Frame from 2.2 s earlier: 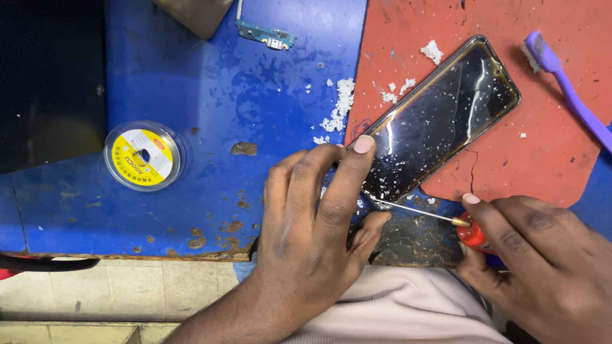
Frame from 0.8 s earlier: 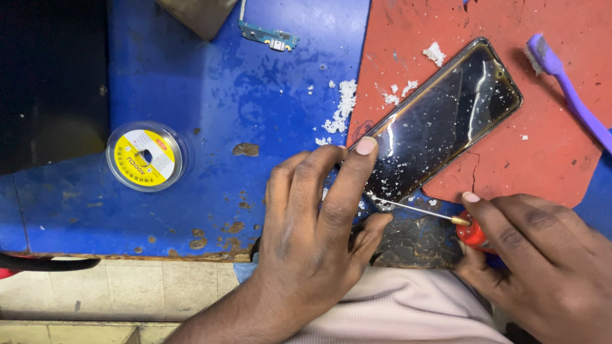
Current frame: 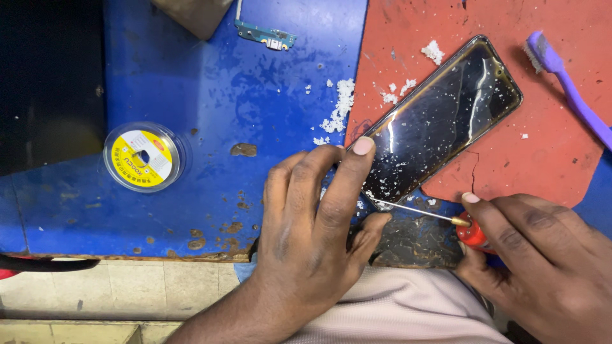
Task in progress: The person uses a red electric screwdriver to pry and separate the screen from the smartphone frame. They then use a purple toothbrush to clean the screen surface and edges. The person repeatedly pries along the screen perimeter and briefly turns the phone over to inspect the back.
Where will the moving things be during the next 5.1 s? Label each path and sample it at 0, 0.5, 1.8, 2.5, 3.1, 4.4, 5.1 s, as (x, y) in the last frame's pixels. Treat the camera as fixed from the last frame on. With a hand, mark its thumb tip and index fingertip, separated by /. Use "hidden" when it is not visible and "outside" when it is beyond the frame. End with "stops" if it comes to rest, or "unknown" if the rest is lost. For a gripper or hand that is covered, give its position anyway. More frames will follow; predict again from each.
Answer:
red electric screwdriver: (472, 233) (471, 231) (479, 239) stops
left hand: (383, 216)/(361, 143) (383, 215)/(361, 146) (384, 215)/(363, 142) (380, 233)/(409, 203) (384, 242)/(416, 202) (390, 253)/(414, 205) (386, 250)/(413, 204)
right hand: (470, 236)/(472, 194) (468, 234)/(473, 192) (477, 237)/(481, 201) (482, 246)/(485, 205) (486, 242)/(489, 206) (484, 244)/(487, 207) (480, 249)/(485, 207)

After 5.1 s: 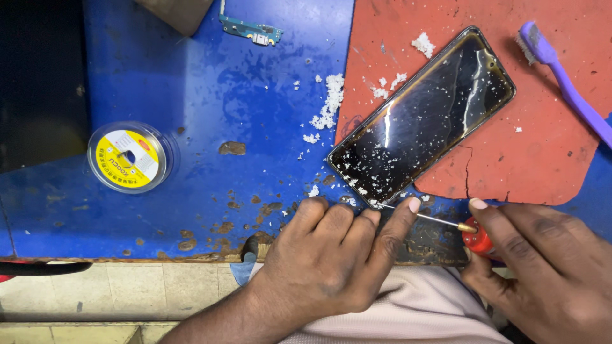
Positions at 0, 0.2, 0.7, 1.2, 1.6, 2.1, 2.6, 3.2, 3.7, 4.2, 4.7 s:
red electric screwdriver: (478, 239) (476, 238) (473, 233) (482, 236) (483, 238) (492, 241) (491, 241) (480, 243) (476, 246) (469, 239) (468, 238)
left hand: (380, 248)/(406, 200) (377, 238)/(408, 195) (378, 232)/(408, 189) (380, 236)/(416, 191) (380, 238)/(419, 193) (380, 237)/(421, 194) (380, 238)/(419, 196) (382, 247)/(410, 201) (384, 254)/(405, 202) (379, 241)/(406, 199) (376, 240)/(404, 197)
right hand: (477, 245)/(481, 203) (474, 238)/(479, 198) (470, 236)/(478, 197) (479, 244)/(490, 197) (482, 245)/(492, 200) (489, 248)/(499, 204) (488, 248)/(497, 205) (475, 245)/(483, 207) (476, 248)/(479, 209) (466, 242)/(473, 200) (466, 241)/(473, 201)

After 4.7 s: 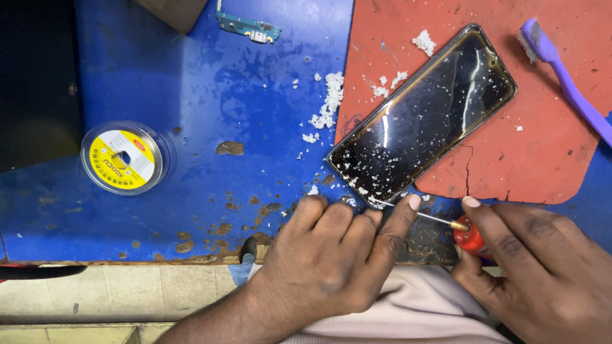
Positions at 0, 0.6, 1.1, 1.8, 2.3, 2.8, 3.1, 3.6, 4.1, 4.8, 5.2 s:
left hand: (377, 240)/(405, 197) (381, 246)/(405, 198) (380, 248)/(406, 199) (380, 248)/(406, 199) (381, 252)/(407, 200) (381, 249)/(406, 200) (383, 255)/(405, 201) (383, 252)/(404, 200) (386, 253)/(404, 198) (383, 248)/(405, 198) (379, 245)/(404, 196)

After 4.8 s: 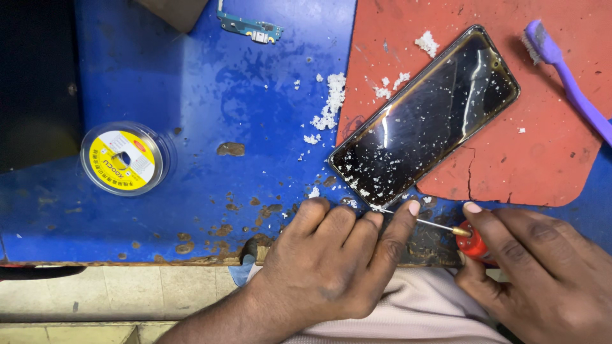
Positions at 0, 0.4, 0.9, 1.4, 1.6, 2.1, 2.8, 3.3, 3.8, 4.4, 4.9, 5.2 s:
red electric screwdriver: (471, 243) (470, 239) (472, 242) (474, 242) (474, 243) (481, 242) (484, 243) (488, 240) (484, 243) (532, 236) (542, 237) (546, 240)
black smartphone: (424, 118) (424, 118) (424, 118) (424, 118) (424, 118) (424, 118) (424, 118) (424, 118) (424, 118) (438, 124) (448, 126) (465, 138)
left hand: (384, 252)/(407, 201) (380, 248)/(405, 200) (380, 246)/(405, 201) (379, 246)/(406, 203) (378, 247)/(404, 203) (382, 246)/(413, 201) (381, 245)/(414, 201) (380, 242)/(419, 199) (381, 249)/(411, 201) (389, 229)/(375, 157) (403, 258)/(419, 170) (366, 170)/(334, 65)
right hand: (474, 244)/(478, 206) (468, 242)/(475, 201) (473, 245)/(478, 204) (477, 243)/(479, 205) (476, 244)/(479, 206) (480, 242)/(485, 204) (484, 245)/(489, 204) (484, 242)/(495, 204) (484, 247)/(490, 207) (514, 241)/(536, 198) (525, 243)/(555, 203) (527, 242)/(558, 203)

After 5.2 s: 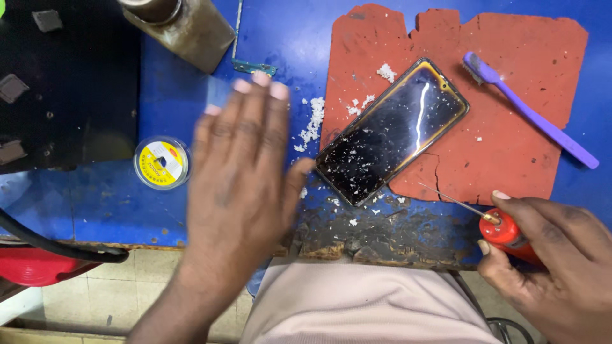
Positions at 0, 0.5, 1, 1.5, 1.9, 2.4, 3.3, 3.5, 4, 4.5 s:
red electric screwdriver: (503, 231) (539, 228) (583, 229) (479, 173) (468, 159) (463, 158) stops
black smartphone: (392, 133) (431, 158) (419, 148) (410, 169) (404, 154) (401, 152) stops
left hand: (324, 162)/(288, 83) (420, 236)/(439, 160) (402, 201)/(408, 105) (395, 198)/(396, 135) (394, 172)/(404, 102) (392, 171)/(401, 104) (396, 173)/(404, 106) (396, 174)/(403, 107) (396, 173)/(403, 106) (395, 169)/(403, 107)
right hand: (490, 236)/(507, 196) (518, 231)/(548, 196) (549, 230)/(590, 196) (468, 187)/(487, 140) (459, 171)/(476, 122) (463, 171)/(471, 119) (456, 165)/(466, 120) (457, 162)/(461, 127) (460, 163)/(465, 122) (461, 164)/(468, 121)

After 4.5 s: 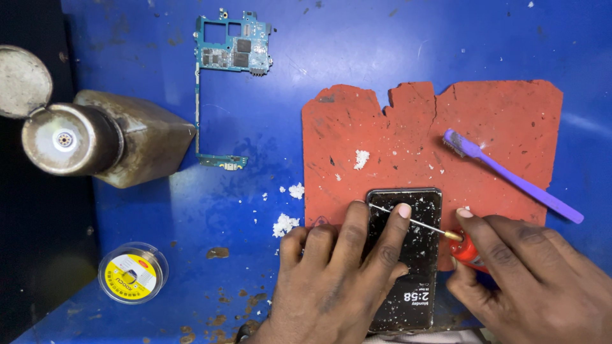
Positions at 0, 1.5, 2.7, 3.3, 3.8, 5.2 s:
red electric screwdriver: (465, 248) (470, 254) (470, 255) (470, 260) (471, 263) (477, 258)
left hand: (399, 272)/(401, 213) (401, 275)/(403, 218) (399, 278)/(399, 227) (398, 278)/(399, 229) (408, 288)/(399, 229) (410, 294)/(405, 233)
right hand: (464, 252)/(468, 213) (468, 258)/(469, 214) (470, 262)/(473, 218) (473, 267)/(473, 223) stops

